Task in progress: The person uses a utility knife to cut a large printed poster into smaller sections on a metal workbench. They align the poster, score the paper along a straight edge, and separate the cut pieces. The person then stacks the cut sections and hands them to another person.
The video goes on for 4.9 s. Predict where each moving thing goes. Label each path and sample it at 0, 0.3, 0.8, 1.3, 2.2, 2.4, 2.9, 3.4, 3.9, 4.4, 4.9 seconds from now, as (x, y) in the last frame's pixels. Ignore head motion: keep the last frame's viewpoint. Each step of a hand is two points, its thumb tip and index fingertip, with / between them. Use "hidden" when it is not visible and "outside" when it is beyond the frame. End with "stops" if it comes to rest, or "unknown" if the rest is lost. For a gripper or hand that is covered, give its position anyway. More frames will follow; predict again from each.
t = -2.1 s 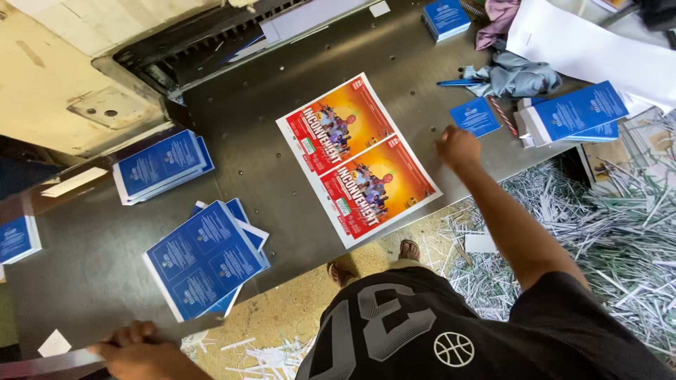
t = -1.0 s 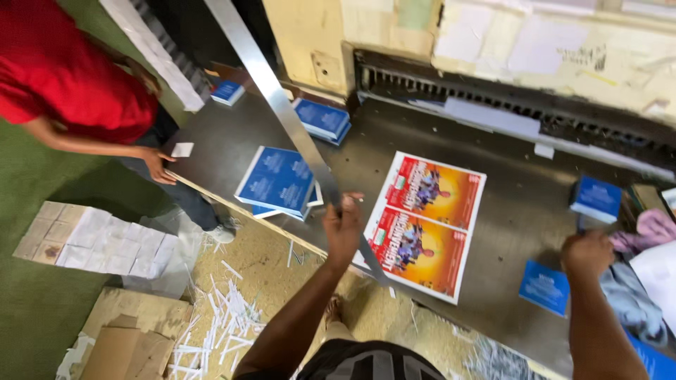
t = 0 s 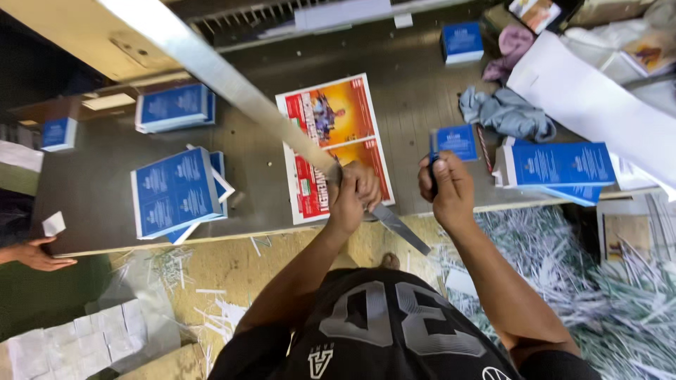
long metal ruler: (248, 102) (329, 96) (386, 193) (398, 180) (371, 196) (374, 195) stops
blue utility knife: (433, 167) (429, 224) (411, 287) (393, 246) (393, 226) (391, 221) (394, 217) stops
left hand: (343, 172)/(360, 193) (406, 183)/(412, 196) (356, 129)/(351, 102) (360, 119)/(355, 86) (362, 110)/(357, 86) (365, 107)/(359, 79) (367, 119)/(357, 81) (367, 117)/(358, 81) (366, 117)/(358, 82) (367, 129)/(359, 85) (366, 129)/(359, 83)
right hand: (441, 159)/(422, 162) (401, 241)/(426, 225) (405, 286)/(413, 298) (392, 246)/(394, 261) (378, 230)/(392, 246) (379, 225)/(383, 233) (383, 222)/(387, 235) stops

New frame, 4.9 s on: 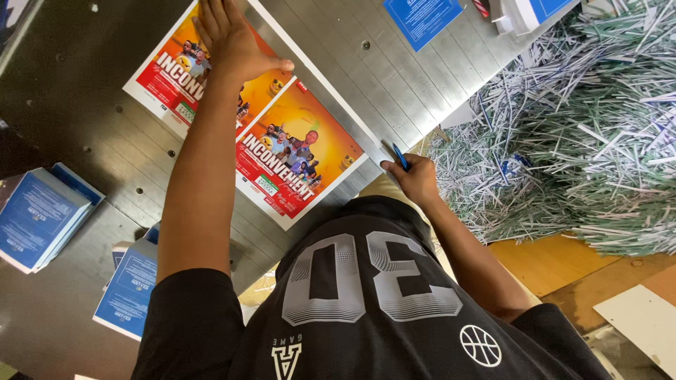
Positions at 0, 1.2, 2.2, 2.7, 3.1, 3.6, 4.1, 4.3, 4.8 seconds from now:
long metal ruler: (364, 140) (353, 130) (313, 89) stops
blue utility knife: (401, 158) (399, 154) outside outside outside (322, 86) outside outside outside
right hand: (383, 163)/(407, 177) (390, 161)/(406, 172) outside outside (267, 6)/(262, 6) (334, 94)/(318, 82) outside outside outside

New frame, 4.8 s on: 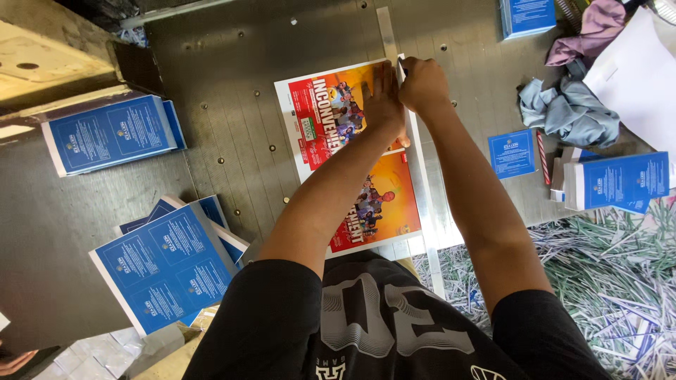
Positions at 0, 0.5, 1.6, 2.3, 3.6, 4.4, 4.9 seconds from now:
long metal ruler: (415, 167) (415, 166) (425, 216) (430, 227) (422, 196) (420, 195) (422, 203)
blue utility knife: (404, 68) (426, 165) (437, 237) (445, 235) (425, 146) (420, 143) (424, 167)
left hand: (405, 148)/(394, 68) (407, 147)/(394, 65) (414, 197)/(410, 182) (420, 211)/(414, 180) (424, 227)/(415, 167) stops
right hand: (416, 85)/(408, 83) (436, 178)/(425, 160) (437, 249)/(442, 242) (449, 248)/(449, 241) (433, 157)/(424, 144) (430, 152)/(421, 154) (432, 179)/(424, 169)

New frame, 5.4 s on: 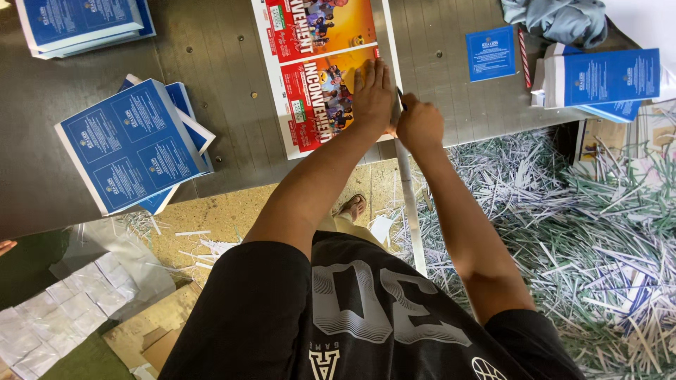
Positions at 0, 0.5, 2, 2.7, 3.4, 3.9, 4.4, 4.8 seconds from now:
long metal ruler: (397, 118) (397, 122) (393, 106) (399, 117) (399, 122) (432, 108) (473, 125) (476, 127)
blue utility knife: (402, 100) (410, 145) (394, 60) (419, 119) (408, 163) (444, 198) (465, 214) (469, 220)
left hand: (382, 101)/(385, 65) (396, 132)/(386, 62) (399, 134)/(385, 68) (399, 131)/(387, 63) (398, 131)/(388, 64) (349, 136)/(349, 86) (384, 97)/(363, 51) (341, 75)/(360, 33)
right hand: (412, 116)/(404, 108) (413, 157)/(412, 149) (403, 70)/(395, 71) (422, 136)/(427, 131) (400, 164)/(416, 172) (433, 190)/(437, 192) (461, 200)/(462, 221) (462, 205)/(461, 224)

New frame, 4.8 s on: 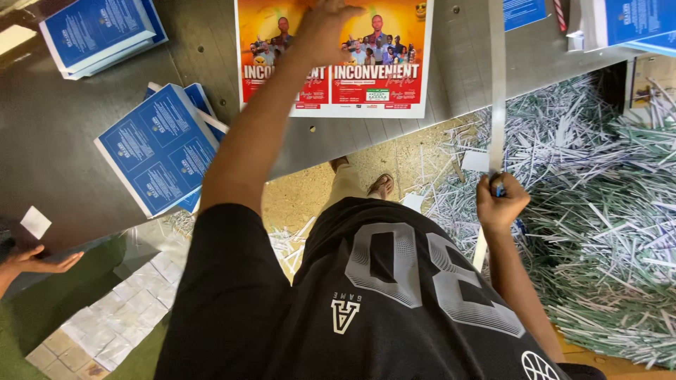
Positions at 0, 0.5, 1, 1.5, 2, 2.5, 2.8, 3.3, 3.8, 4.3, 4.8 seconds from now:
long metal ruler: (499, 90) (497, 82) (477, 69) (445, 80) (418, 70) (420, 71) (420, 68) (425, 78) stops
blue utility knife: (499, 190) (498, 183) (483, 175) (462, 167) (453, 145) (448, 125) (450, 119) stops
red and orange poster sheet: (333, 44) (331, 58) (325, 55) stops
left hand: (348, 56)/(363, 8) (321, 97)/(310, 27) (386, 39)/outside (398, 22)/outside (398, 15)/outside (406, 15)/outside (409, 19)/outside (408, 26)/outside stops
right hand: (490, 175)/(489, 194) (489, 170)/(492, 189) (472, 162)/(476, 180) (449, 157)/(454, 172) (438, 138)/(447, 156) (430, 128)/(427, 135) (434, 122)/(432, 137) (435, 122)/(433, 136) stops

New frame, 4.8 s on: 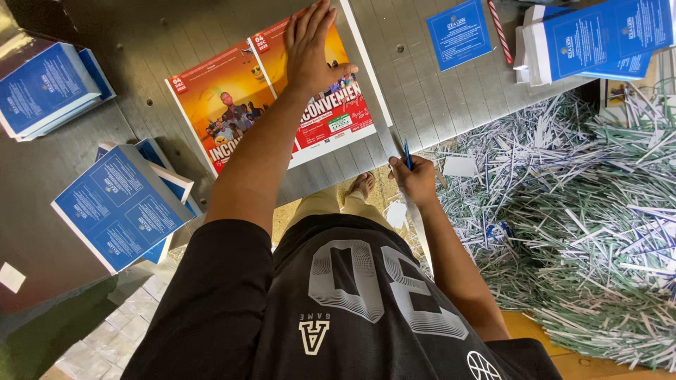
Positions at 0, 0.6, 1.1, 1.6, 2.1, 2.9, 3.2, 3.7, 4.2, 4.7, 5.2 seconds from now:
long metal ruler: (379, 118) (378, 117) (379, 118) (377, 117) (378, 118) (371, 95) (366, 85) stops
blue utility knife: (408, 155) (409, 156) (408, 156) (407, 157) (407, 157) (350, 4) outside (346, 7) outside (344, 2) (353, 26)
left hand: (359, 64)/(335, 10) (359, 65)/(335, 10) (358, 64)/(335, 10) (356, 67)/(339, 24) (363, 96)/(338, 19) (364, 100)/(335, 14) stops
right hand: (390, 159)/(396, 174) (390, 159)/(397, 173) (391, 159)/(395, 173) (390, 159)/(391, 176) (390, 159)/(391, 176) (365, 18)/(355, 5) (358, 5)/outside (341, 12)/(347, 4) (353, 7)/outside (344, 15)/(346, 4) (363, 36)/(352, 27)

